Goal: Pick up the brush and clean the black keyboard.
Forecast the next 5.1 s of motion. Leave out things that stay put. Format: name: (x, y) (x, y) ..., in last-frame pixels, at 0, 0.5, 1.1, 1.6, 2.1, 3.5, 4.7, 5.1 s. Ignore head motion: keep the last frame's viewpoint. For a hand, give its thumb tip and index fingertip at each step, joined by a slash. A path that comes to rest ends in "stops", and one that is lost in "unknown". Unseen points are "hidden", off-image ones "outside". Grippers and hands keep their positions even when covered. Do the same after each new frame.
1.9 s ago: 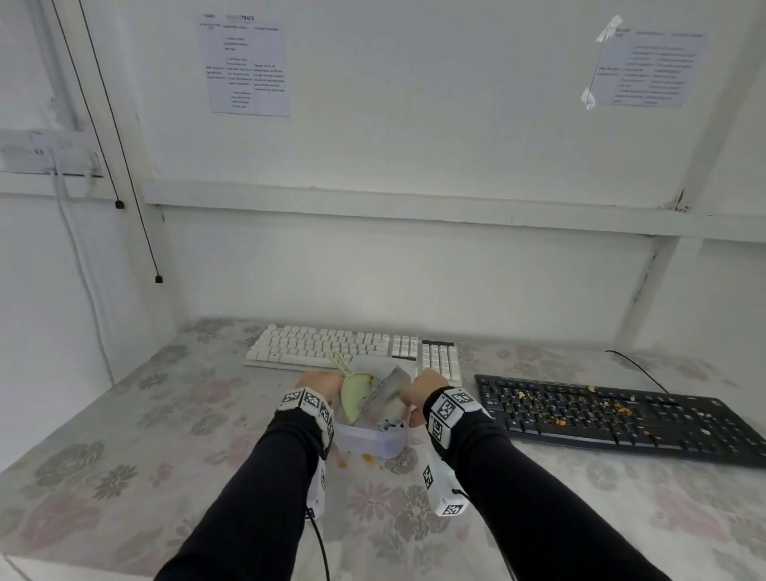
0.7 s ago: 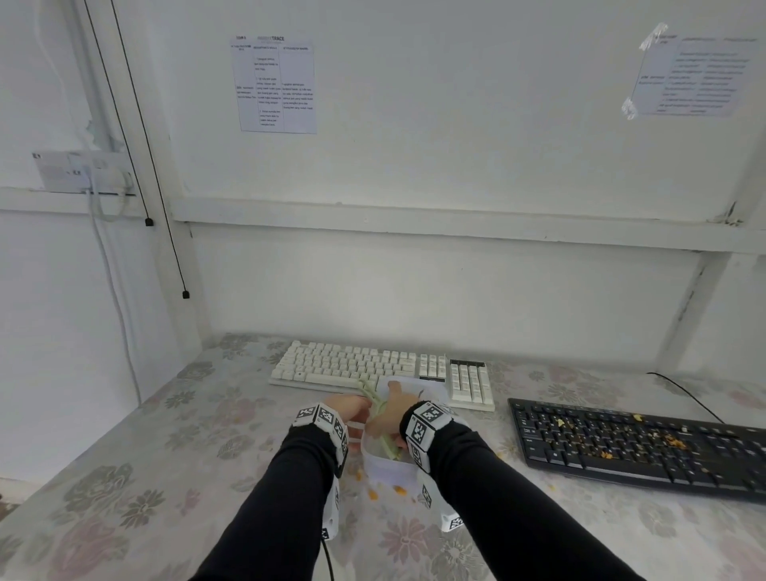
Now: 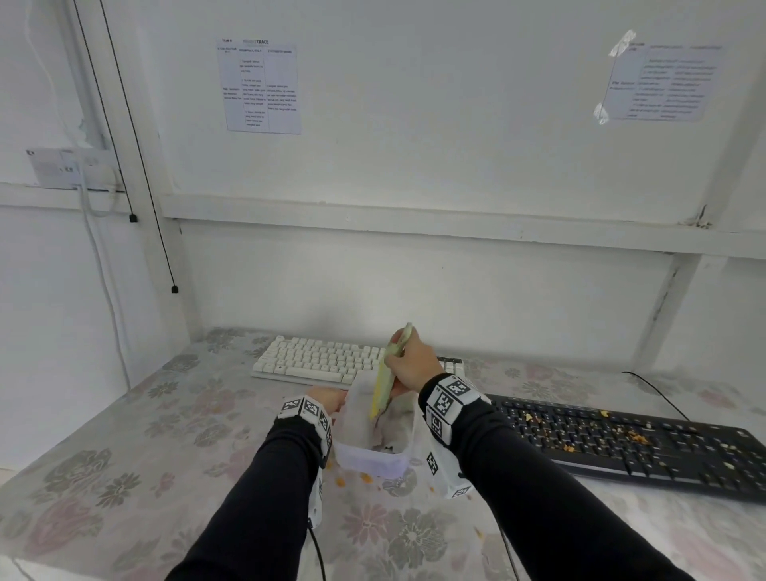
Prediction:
green hand brush with yellow bristles: (384, 381) (412, 386) (509, 377) (616, 406) (627, 400) (607, 392) (632, 405) (613, 403)
clear plastic container: (376, 431) (378, 431) (403, 423) (386, 420) stops
black keyboard: (622, 447) (622, 447) (622, 447) (595, 447) (593, 453) (591, 456) (597, 444) (596, 444)
left hand: (347, 394)/(343, 398) (339, 404)/(342, 396) (372, 377)/(364, 360) (541, 462)/(503, 389) (521, 456)/(511, 383) (524, 472)/(526, 389) (529, 475)/(532, 377) (529, 477)/(531, 377)
right hand: (389, 356)/(393, 344) (424, 366)/(422, 353) (528, 347)/(528, 348) (640, 376)/(638, 376) (652, 372)/(648, 372) (626, 367)/(624, 363) (644, 397)/(639, 392) (628, 394)/(615, 385)

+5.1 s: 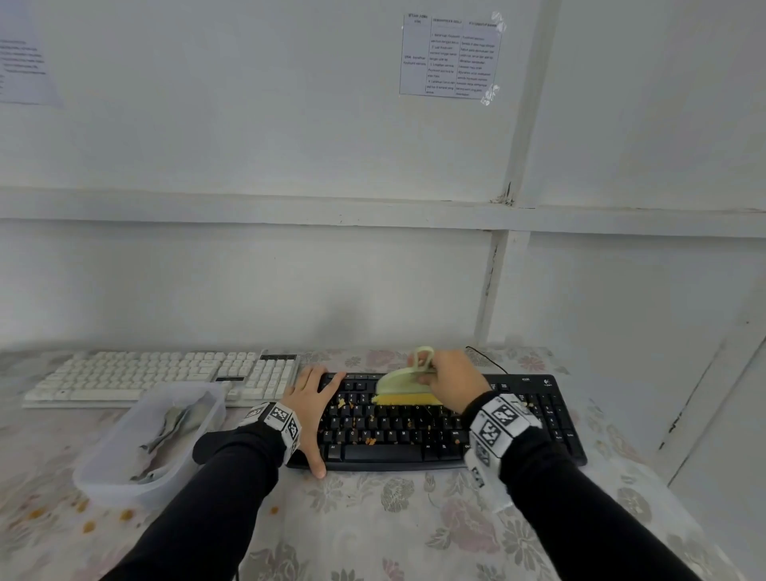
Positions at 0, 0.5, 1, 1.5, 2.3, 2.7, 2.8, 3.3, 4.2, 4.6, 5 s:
green hand brush with yellow bristles: (406, 386) (393, 382) (408, 370) (484, 366) (501, 363) (536, 380) (554, 377) (522, 378) (544, 367) (530, 398) (511, 410)
right hand: (415, 375)/(410, 367) (403, 372)/(395, 365) (430, 361)/(422, 358) (500, 355)/(491, 350) (524, 355)/(513, 348) (558, 372)/(547, 364) (575, 368)/(564, 362) (543, 371)/(530, 361) (571, 359)/(557, 353) (547, 383)/(542, 371) (523, 393)/(527, 388)

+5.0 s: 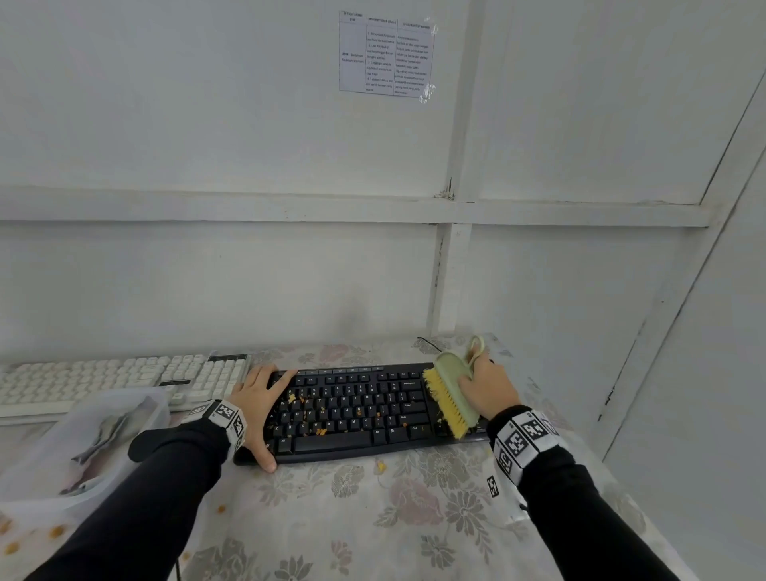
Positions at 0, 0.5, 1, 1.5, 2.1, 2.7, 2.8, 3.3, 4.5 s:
green hand brush with yellow bristles: (452, 391) (447, 390) (454, 384) (463, 365) (475, 369) (499, 365) (495, 380) (509, 367) (532, 415)
right hand: (462, 374)/(467, 369) (456, 374)/(466, 363) (461, 371)/(468, 363) (472, 353)/(473, 348) (484, 356)/(488, 347) (510, 356)/(515, 345) (504, 365)/(511, 357) (517, 348)/(525, 342) (538, 389)/(548, 371)

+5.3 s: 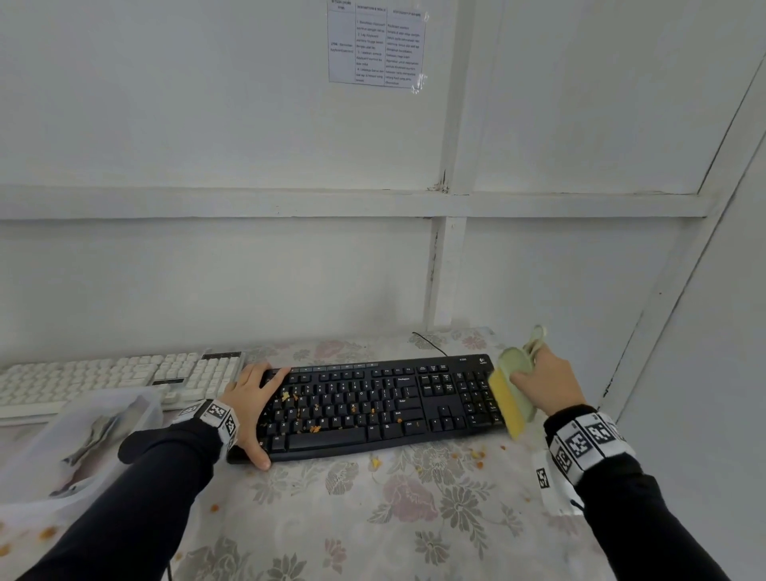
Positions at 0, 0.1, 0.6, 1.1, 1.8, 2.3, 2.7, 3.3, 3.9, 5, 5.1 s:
green hand brush with yellow bristles: (513, 387) (497, 361) (505, 402) (475, 397) (477, 405) (483, 382) (497, 369) (509, 372) (520, 389) (533, 410) (531, 386)
right hand: (517, 374)/(528, 354) (507, 354)/(515, 340) (507, 387)/(515, 365) (479, 386)/(485, 369) (481, 395)/(483, 376) (486, 370)/(493, 358) (505, 365)/(512, 350) (517, 365)/(525, 352) (527, 379)/(533, 371) (538, 389)/(544, 377) (539, 382)/(551, 371)

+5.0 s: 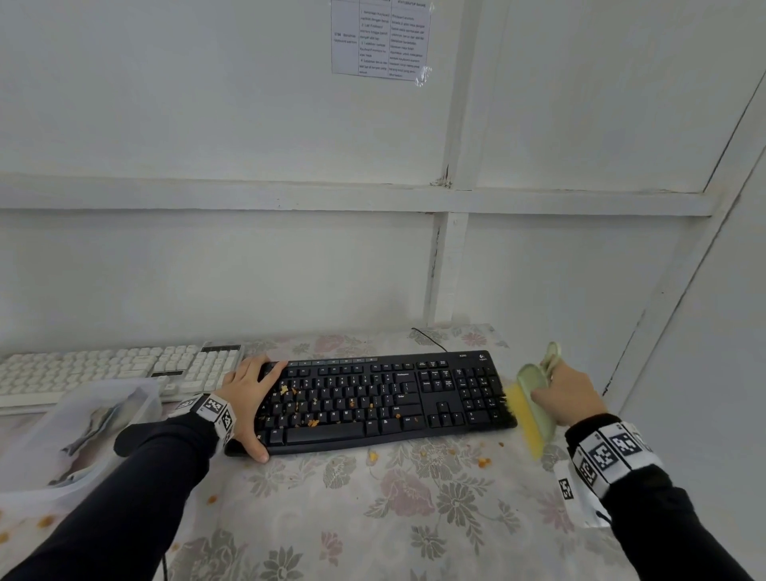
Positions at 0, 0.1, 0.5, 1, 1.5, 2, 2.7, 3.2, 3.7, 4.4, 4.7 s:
green hand brush with yellow bristles: (531, 407) (531, 384) (525, 389) (528, 388) (529, 376) (519, 367) (496, 385) (501, 398) (507, 399) (504, 366) (526, 383)
right hand: (537, 386)/(543, 375) (539, 379)/(551, 369) (536, 385)/(548, 378) (536, 382)/(543, 369) (537, 373)/(545, 362) (529, 364)/(536, 356) (497, 362)/(505, 360) (500, 372)/(510, 368) (506, 377)/(515, 376) (514, 362)/(516, 353) (525, 371)/(533, 357)

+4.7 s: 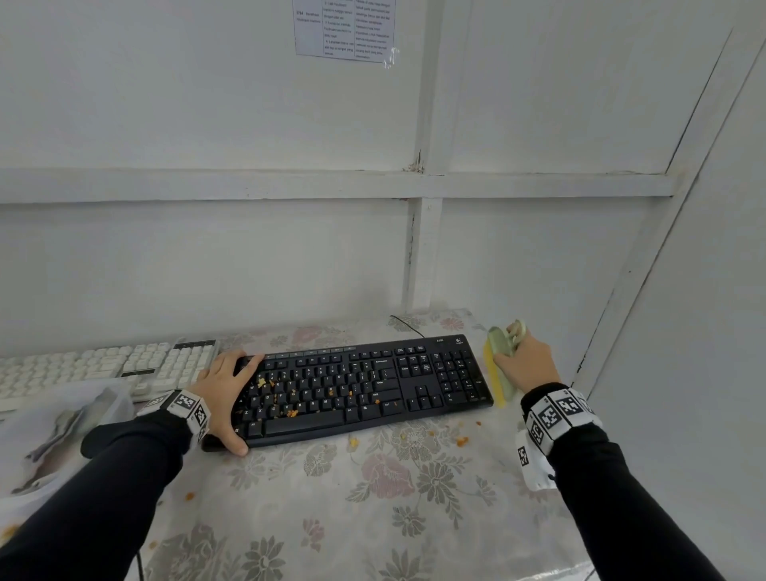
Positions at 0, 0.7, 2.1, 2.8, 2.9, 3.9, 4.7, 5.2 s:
green hand brush with yellow bristles: (500, 363) (472, 364) (434, 366) (410, 357) (396, 346) (398, 371) (373, 352) (357, 352)
right hand: (499, 352)/(507, 337) (471, 354)/(476, 352) (435, 341)/(442, 352) (414, 335)/(418, 347) (399, 328)/(401, 333) (393, 359)/(397, 352) (373, 333)/(381, 345) (358, 329)/(366, 348)

